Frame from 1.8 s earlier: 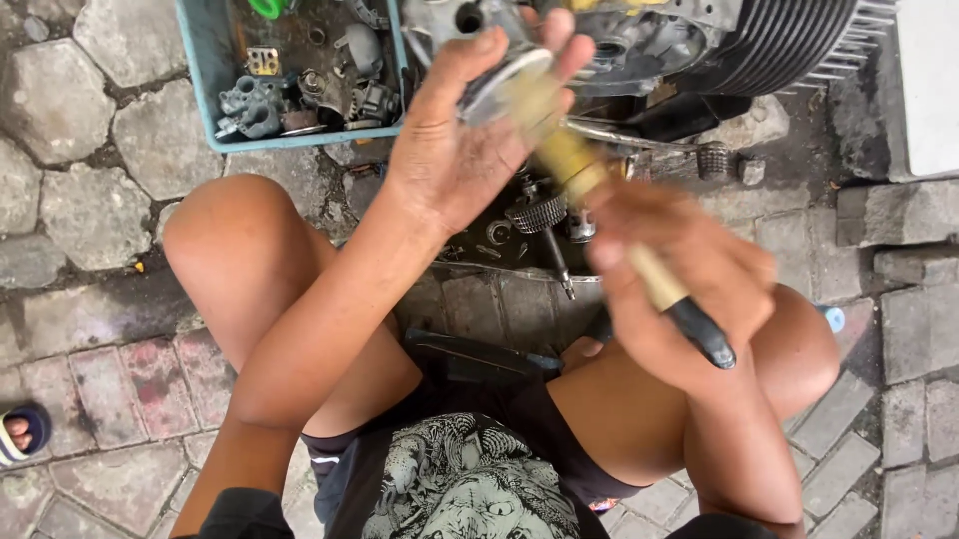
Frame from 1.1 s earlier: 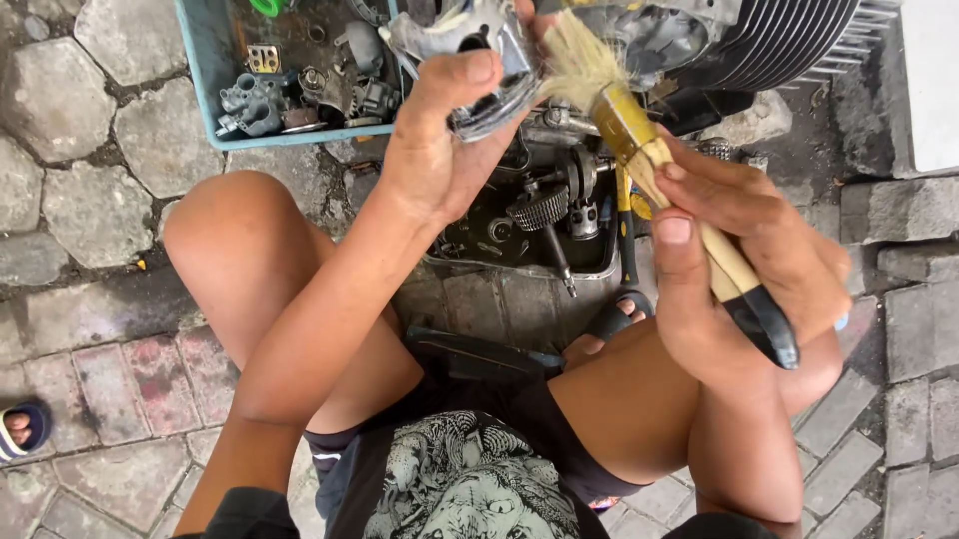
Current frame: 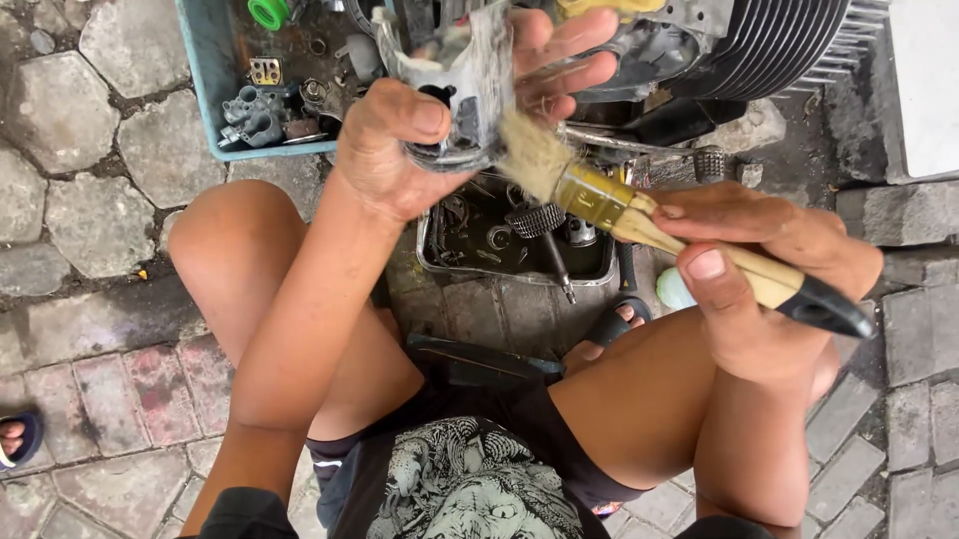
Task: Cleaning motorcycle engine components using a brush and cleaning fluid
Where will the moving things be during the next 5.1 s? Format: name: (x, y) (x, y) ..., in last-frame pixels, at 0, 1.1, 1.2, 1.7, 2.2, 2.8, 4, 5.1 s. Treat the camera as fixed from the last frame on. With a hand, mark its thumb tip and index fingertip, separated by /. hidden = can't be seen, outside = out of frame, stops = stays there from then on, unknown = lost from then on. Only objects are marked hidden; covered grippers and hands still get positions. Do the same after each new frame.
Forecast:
wooden paintbrush with black handle tip: (659, 232) (649, 200) (629, 241) (662, 242) (628, 225) (596, 216) (539, 255) (693, 223)
silver metal piston: (453, 87) (490, 63) (495, 73) (490, 85) (490, 68) (488, 73) (468, 60) (492, 103)
left hand: (443, 123)/(534, 31) (472, 75)/(525, 25) (471, 85)/(526, 35) (483, 88)/(499, 26) (483, 55)/(498, 31) (450, 13)/(520, 32) (452, 34)/(512, 25) (536, 158)/(501, 38)
right hand: (685, 247)/(674, 221) (631, 243)/(624, 241) (638, 251)/(630, 254) (692, 221)/(669, 221) (623, 224)/(616, 215) (561, 238)/(560, 225) (549, 249)/(544, 238) (698, 256)/(685, 240)

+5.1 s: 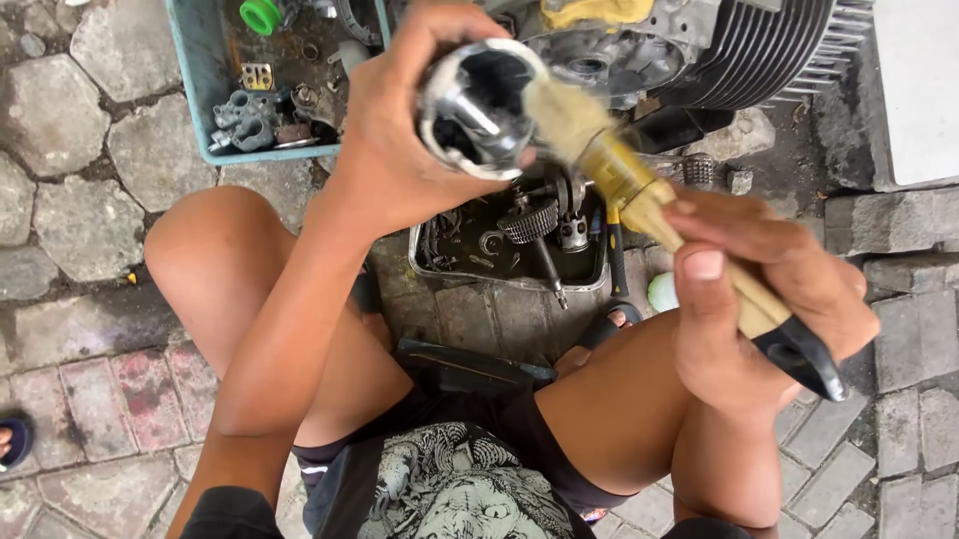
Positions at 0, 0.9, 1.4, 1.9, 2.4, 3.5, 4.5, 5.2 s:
wooden paintbrush with black handle tip: (682, 232) (600, 237) (597, 239) (631, 242) (631, 284) (610, 262) (643, 265) (647, 241)
silver metal piston: (482, 108) (507, 148) (522, 158) (532, 150) (523, 174) (528, 162) (525, 166) (519, 163)
left hand: (527, 164)/(491, 44) (493, 162)/(516, 101) (502, 180)/(534, 121) (520, 161)/(539, 116) (520, 194)/(538, 116) (555, 187)/(546, 115) (545, 182)/(542, 121) (511, 142)/(530, 110)
right hand: (686, 265)/(673, 249) (569, 244)/(564, 230) (569, 232)/(567, 224) (608, 243)/(606, 226) (608, 299)/(594, 277) (609, 284)/(599, 271) (638, 245)/(620, 254) (631, 247)/(627, 229)

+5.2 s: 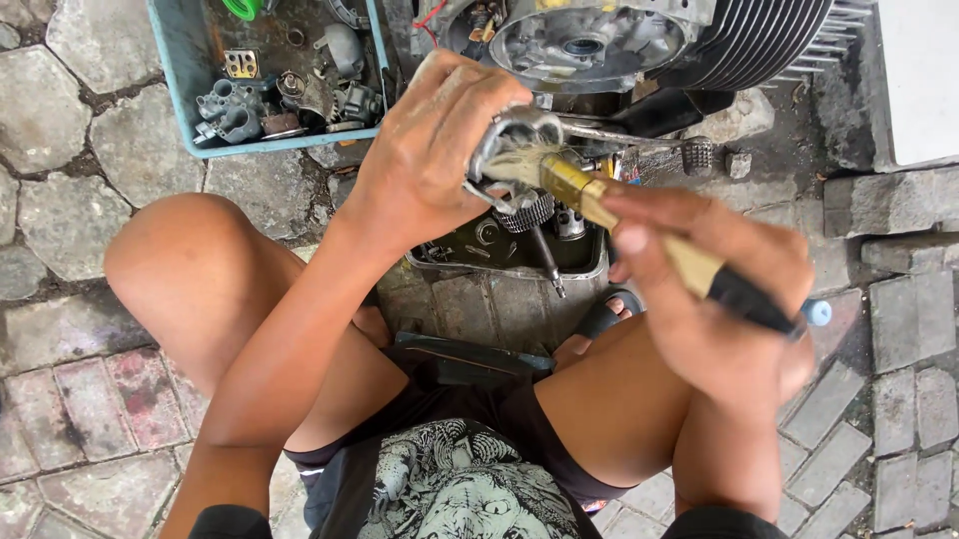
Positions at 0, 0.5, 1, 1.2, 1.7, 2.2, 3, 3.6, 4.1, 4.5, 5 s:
wooden paintbrush with black handle tip: (644, 232) (607, 240) (668, 273) (633, 273) (659, 287) (675, 274) (663, 267) (542, 264) (543, 257) (524, 264) (526, 248)
silver metal piston: (509, 153) (503, 149) (511, 161) (511, 162) (533, 180) (502, 147) (496, 121) (477, 109) (439, 111) (434, 99) (409, 105)
left hand: (500, 131)/(519, 97) (496, 165)/(506, 94) (493, 153)/(522, 110) (508, 149)/(523, 113) (518, 197)/(542, 132) (526, 192)/(515, 111) (464, 70)/(539, 85) (429, 56)/(510, 78) (400, 60)/(479, 66) (388, 44)/(453, 57) (389, 44)/(437, 61)
right hand: (627, 239)/(623, 220) (599, 245)/(592, 233) (657, 250)/(651, 253) (609, 258)/(599, 247) (624, 282)/(627, 292) (648, 268)/(657, 267) (648, 252)/(649, 259) (533, 268)/(529, 264) (542, 275)/(546, 267) (514, 268)/(509, 259) (507, 252)/(505, 243)

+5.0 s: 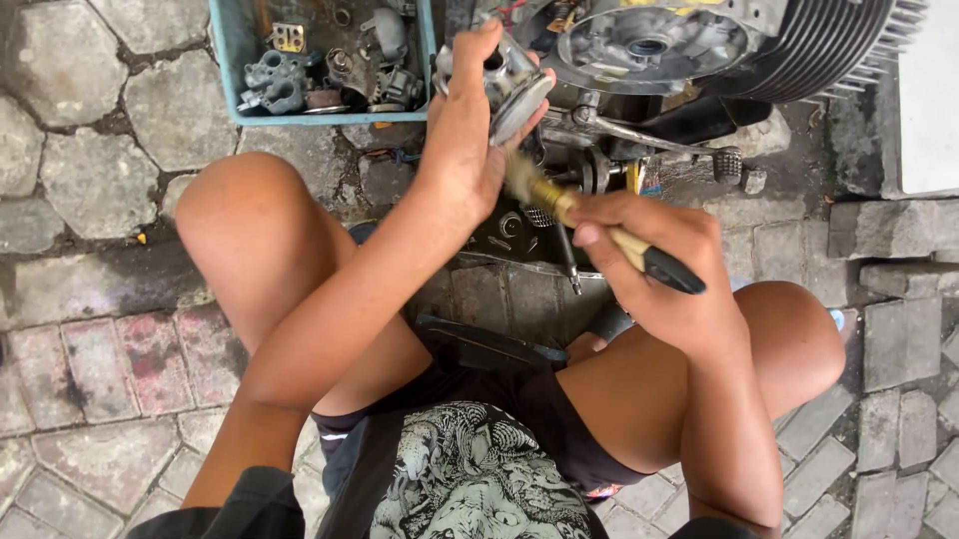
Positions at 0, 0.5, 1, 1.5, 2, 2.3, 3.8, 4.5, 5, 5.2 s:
wooden paintbrush with black handle tip: (602, 228) (516, 180) (469, 156) (476, 168) (429, 63) (378, 7) hidden (643, 232) (698, 244) (675, 241)
silver metal piston: (502, 87) (364, 31) (418, 77) (419, 74) (409, 89) stops
large grey carburetor body: hidden hidden hidden hidden hidden outside outside (582, 108) (597, 163) (573, 184)
green plastic cap: outside outside outside outside outside outside outside (621, 172) (673, 194) (645, 217)
left hand: (492, 28)/(522, 50) (395, 22)/(393, 10) (438, 96)/(406, 57) (433, 92)/(409, 55) (362, 4)/(339, 1) (345, 9)/outside outside (561, 119)/(537, 50) (624, 195)/(618, 102) (603, 213)/(590, 128)
right hand: (584, 229)/(580, 222) (495, 177)/(503, 187) (457, 147)/(464, 159) (466, 159)/(466, 168) (409, 40)/(409, 77) outside unknown

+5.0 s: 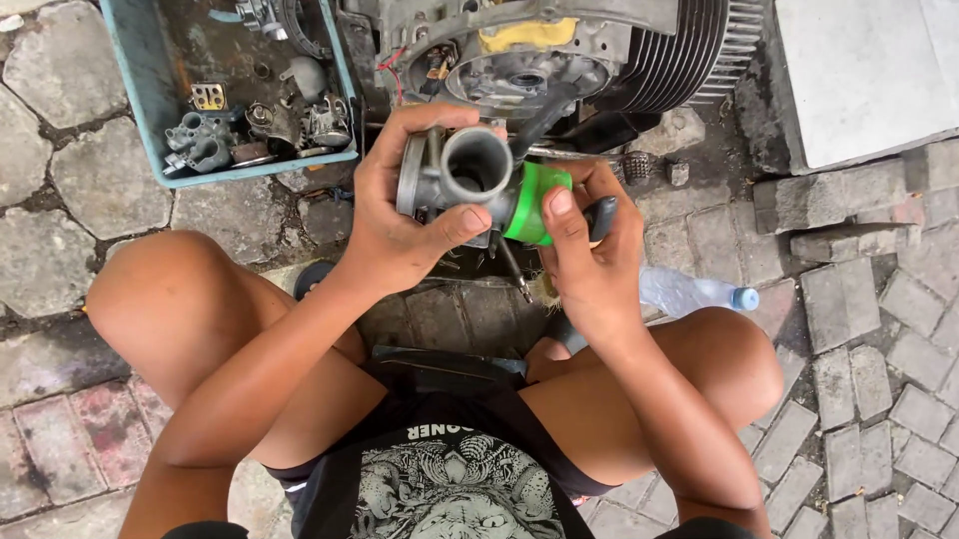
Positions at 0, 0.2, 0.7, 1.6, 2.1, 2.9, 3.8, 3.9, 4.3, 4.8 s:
wooden paintbrush with black handle tip: (577, 247) (562, 245) (571, 252) (586, 251) (572, 252) (572, 230) (598, 228) (599, 228) (593, 228) (581, 197)
large grey carburetor body: (462, 183) (452, 204) (460, 234) (475, 204) (478, 237) (475, 216) (493, 231) (492, 230) (488, 218) (479, 191)
green plastic cap: (538, 204) (524, 227) (530, 242) (505, 251) (544, 230) (539, 225) (560, 229) (560, 231) (549, 229) (545, 186)
left hand: (478, 214)/(467, 122) (477, 230)/(459, 147) (489, 269)/(459, 180) (483, 154)/(499, 182) (481, 258)/(462, 208) (440, 201)/(459, 186) (468, 234)/(477, 203) (465, 230)/(476, 204) (456, 203)/(476, 186) (450, 192)/(462, 175)
right hand: (558, 191)/(543, 192) (540, 209)/(529, 196) (555, 216)/(520, 212) (484, 266)/(505, 212) (550, 198)/(533, 214) (549, 200)/(525, 192) (555, 197)/(541, 204) (556, 197)/(543, 205) (552, 196)/(532, 203) (530, 205)/(526, 164)

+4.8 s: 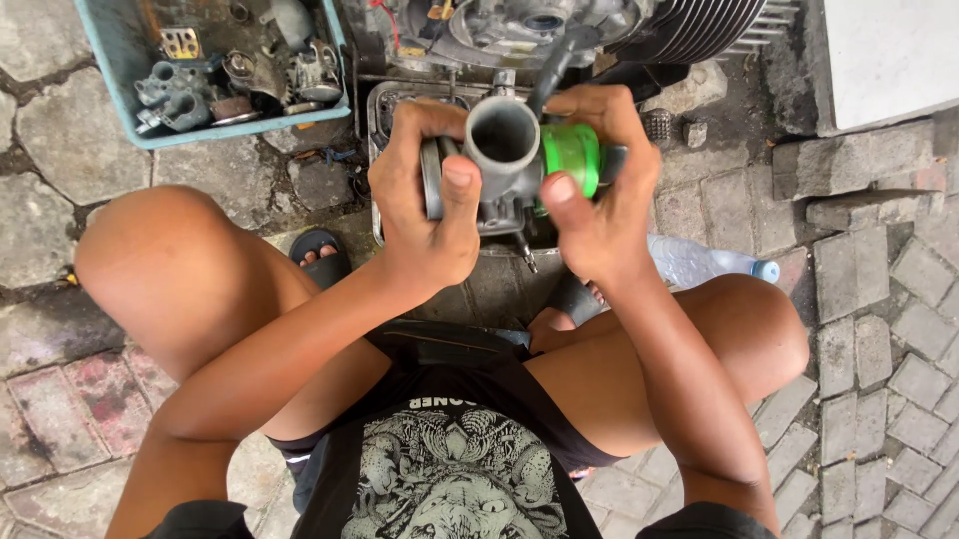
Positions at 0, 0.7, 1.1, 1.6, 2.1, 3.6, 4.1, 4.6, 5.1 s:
wooden paintbrush with black handle tip: (608, 172) (612, 234) (626, 249) (604, 226) hidden (686, 203) (648, 258) (661, 284) (543, 250)
large grey carburetor body: (491, 165) (503, 202) (379, 74) (369, 50) (353, 21) (487, 137) (477, 148) (480, 126) (477, 98)
green plastic cap: (569, 160) (579, 215) (591, 206) (558, 168) hidden hidden hidden hidden hidden
left hand: (461, 169)/(470, 146) (459, 172)/(457, 181) (282, 13)/outside outside outside (458, 89)/(466, 120) (463, 90)/(458, 125) (445, 77)/(506, 94) (420, 77)/(508, 92)
right hand: (551, 182)/(543, 132) (554, 231)/(553, 189) (619, 186)/(566, 172) (560, 165)/(553, 150) outside (709, 249)/(678, 245) (677, 247)/(658, 248) (668, 298)/(678, 282) (546, 294)/(546, 265)

